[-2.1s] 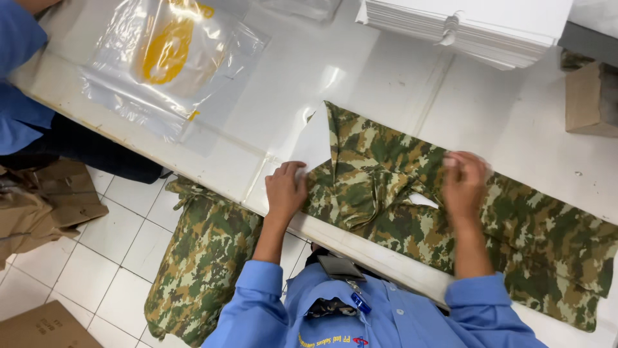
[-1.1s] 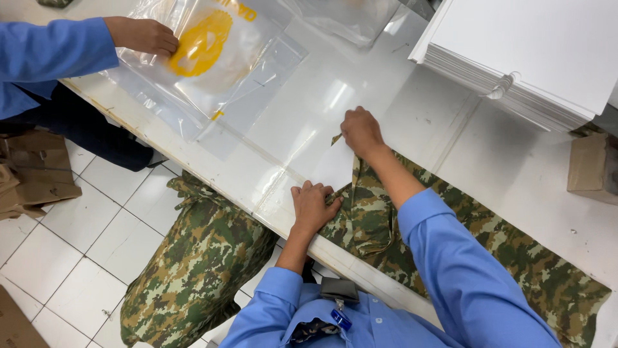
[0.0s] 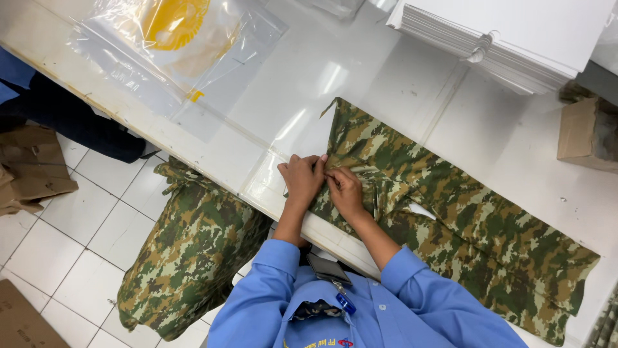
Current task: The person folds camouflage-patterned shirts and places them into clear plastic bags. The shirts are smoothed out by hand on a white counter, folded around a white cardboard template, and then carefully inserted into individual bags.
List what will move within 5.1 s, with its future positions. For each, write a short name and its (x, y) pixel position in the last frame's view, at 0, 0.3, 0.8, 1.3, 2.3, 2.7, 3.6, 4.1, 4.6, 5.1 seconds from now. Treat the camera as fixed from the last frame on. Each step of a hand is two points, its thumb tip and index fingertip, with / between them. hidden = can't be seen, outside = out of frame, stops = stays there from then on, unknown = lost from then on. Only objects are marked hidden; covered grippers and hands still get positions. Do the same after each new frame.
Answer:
camouflage shirt: (444, 213) (462, 217) (422, 207) (441, 212) (415, 199) (428, 198) (418, 214) (418, 197) (370, 178) (400, 212)
white cardboard template: (317, 138) (317, 138) (317, 138) (317, 138) (317, 138) (317, 138) (317, 138) (308, 142) (367, 140) (419, 138)
small clear plastic clip: hidden hidden hidden hidden (313, 154) (323, 157) (339, 159) hidden hidden hidden
left hand: (328, 165)/(324, 169) (335, 167)/(328, 168) (324, 164)/(317, 165) (328, 164)/(324, 163) (320, 169)/(315, 174) (320, 168)/(313, 173) (396, 214)/(390, 183) (298, 192)/(306, 177) (313, 174)/(306, 167) (395, 144)/(382, 140)
right hand: (330, 180)/(326, 178) (359, 172)/(361, 175) outside/(617, 136) (614, 115)/outside (318, 157)/(318, 153) (328, 154)/(323, 159) (553, 283)/(562, 291) (490, 192)/(515, 153) (421, 152)/(423, 144) (463, 190)/(483, 182)

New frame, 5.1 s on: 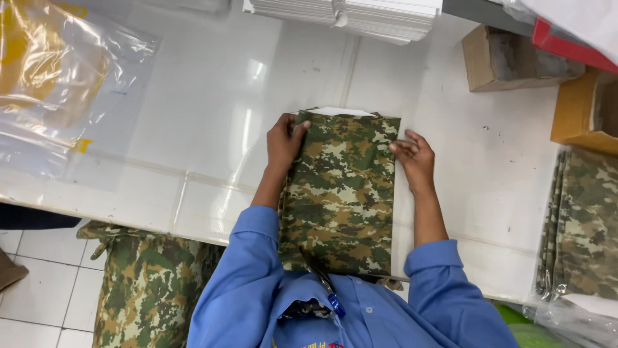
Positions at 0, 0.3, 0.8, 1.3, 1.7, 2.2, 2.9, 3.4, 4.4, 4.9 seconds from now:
camouflage shirt: (340, 193) (341, 184) (350, 178) (350, 174) (346, 173) (334, 132) (379, 172) (389, 169) stops
white cardboard template: (340, 112) (340, 103) (340, 100) (328, 96) (334, 96) (346, 157) (364, 247) hidden hidden hidden
left hand: (311, 129)/(300, 128) (298, 111)/(291, 117) (301, 116)/(298, 108) (294, 106)/(296, 105) (296, 115)/(292, 106) (251, 162)/(246, 167) (327, 233)/(327, 226) (403, 191)/(398, 192) (549, 137)/(555, 124) outside/(614, 9)
right hand: (391, 152)/(408, 138) (394, 120)/(396, 123) (390, 111)/(401, 110) (322, 114)/(330, 92) (380, 128)/(397, 102) (321, 120)/(334, 94) (387, 199)/(380, 177) outside outside outside

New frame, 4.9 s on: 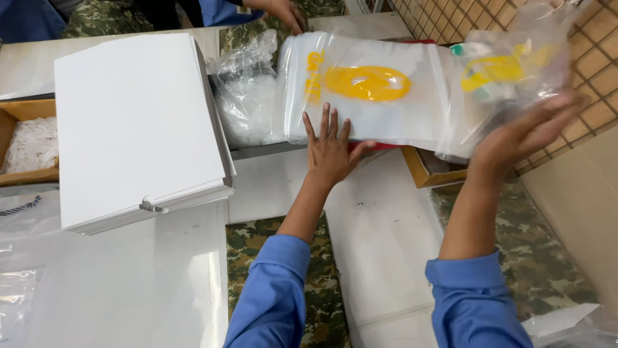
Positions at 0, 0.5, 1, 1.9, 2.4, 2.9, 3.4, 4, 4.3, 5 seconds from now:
camouflage shirt: (285, 285) (285, 285) (285, 285) (285, 285) (285, 285) (285, 285) (285, 285) (262, 313) (259, 316) (265, 314)
clear plastic bag with yellow emblem: (507, 82) (264, 263) (191, 314) (185, 321) (257, 246) (278, 181) (285, 190) (251, 215) (254, 216) (247, 217)
left hand: (373, 148)/(352, 127) (207, 270)/(209, 259) (169, 334)/(149, 327) (244, 320)/(253, 297) (230, 314)/(221, 296) (230, 231)/(233, 207) (241, 228)/(223, 216) (197, 270)/(187, 268) (204, 263)/(201, 263) (206, 260)/(205, 258)
right hand: (561, 97)/(573, 72) (342, 235)/(367, 221) (275, 294)/(273, 288) (274, 308)/(263, 259) (343, 294)/(342, 290) (336, 213)/(333, 197) (334, 234)/(338, 230) (220, 266)/(219, 259) (203, 252)/(200, 253) (238, 265)/(222, 266)

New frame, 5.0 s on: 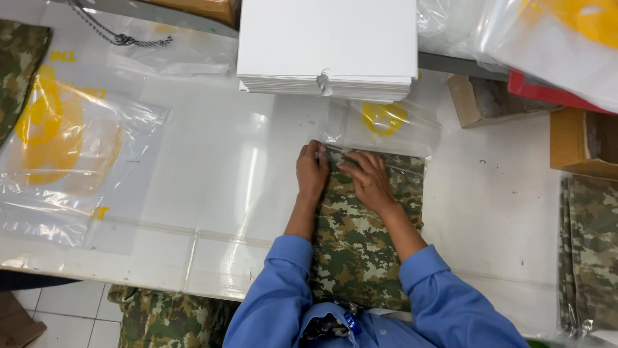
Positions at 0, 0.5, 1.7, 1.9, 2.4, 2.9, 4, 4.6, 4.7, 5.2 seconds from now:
camouflage shirt: (369, 228) (360, 225) (390, 220) (463, 234) outside (615, 256) hidden hidden hidden hidden
clear plastic bag with yellow emblem: (381, 130) (354, 143) (395, 231) (474, 247) outside outside hidden hidden hidden hidden
camouflage shirt: (169, 319) (169, 319) hidden hidden hidden hidden outside outside outside outside
left hand: (322, 159)/(323, 156) (300, 204)/(303, 198) (358, 243)/(346, 222) (417, 243)/(410, 233) (592, 301)/(580, 273) (562, 293)/(555, 276) (169, 288)/(154, 299) (134, 339)/(133, 339) (143, 336)/(147, 336) (144, 301)/(146, 308)
right hand: (354, 175)/(340, 170) (414, 192)/(414, 193) (442, 286)/(455, 264) (516, 319)/(527, 296) outside outside (269, 269)/(252, 271) (236, 297)/(223, 303) (200, 321)/(187, 318) (132, 293)/(116, 285)

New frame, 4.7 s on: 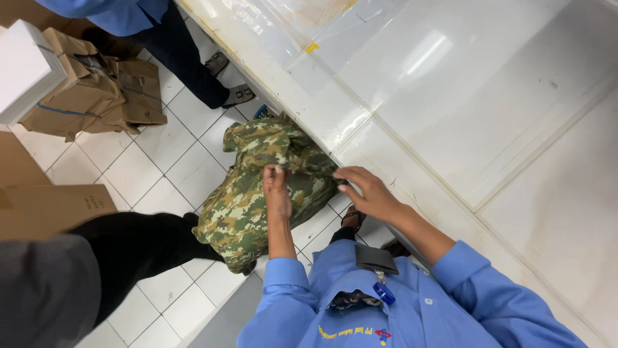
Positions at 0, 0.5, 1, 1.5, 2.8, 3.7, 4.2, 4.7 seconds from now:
camouflage shirt: (266, 193) (247, 194) (250, 172) (242, 191) (266, 202) (544, 211) outside outside
left hand: (279, 172)/(281, 174) (286, 148)/(278, 155) (202, 189)/(206, 184) (289, 173)/(292, 166) (226, 210)/(233, 210) (458, 130)/(418, 135) outside outside
right hand: (342, 191)/(334, 181) (291, 134)/(285, 120) (295, 140)/(289, 132) (293, 145)/(294, 148) (334, 208)/(331, 220) outside unknown

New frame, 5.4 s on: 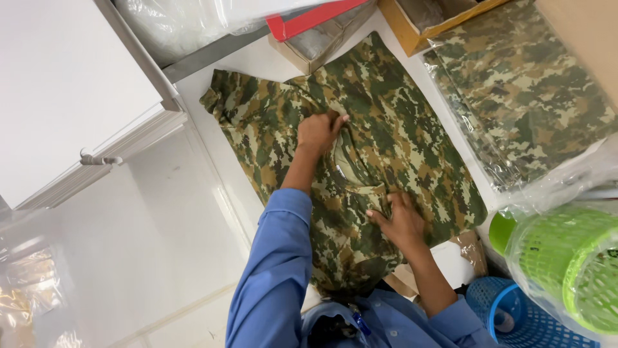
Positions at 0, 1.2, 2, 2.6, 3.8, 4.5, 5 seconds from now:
camouflage shirt: (352, 164) (276, 223) (287, 228) (257, 243) (224, 341) (242, 284) (243, 274)
white cardboard template: (63, 87) (63, 87) (63, 87) (63, 87) (69, 298) (229, 277) (199, 287)
left hand: (347, 122)/(336, 125) outside (165, 257)/(131, 247) (209, 294)/(175, 283) outside outside outside
right hand: (374, 215)/(388, 207) (350, 228)/(350, 196) (339, 129)/(348, 104) (128, 203)/(86, 193) (211, 291)/(202, 294) (308, 227)/(313, 191) (272, 235)/(275, 202)

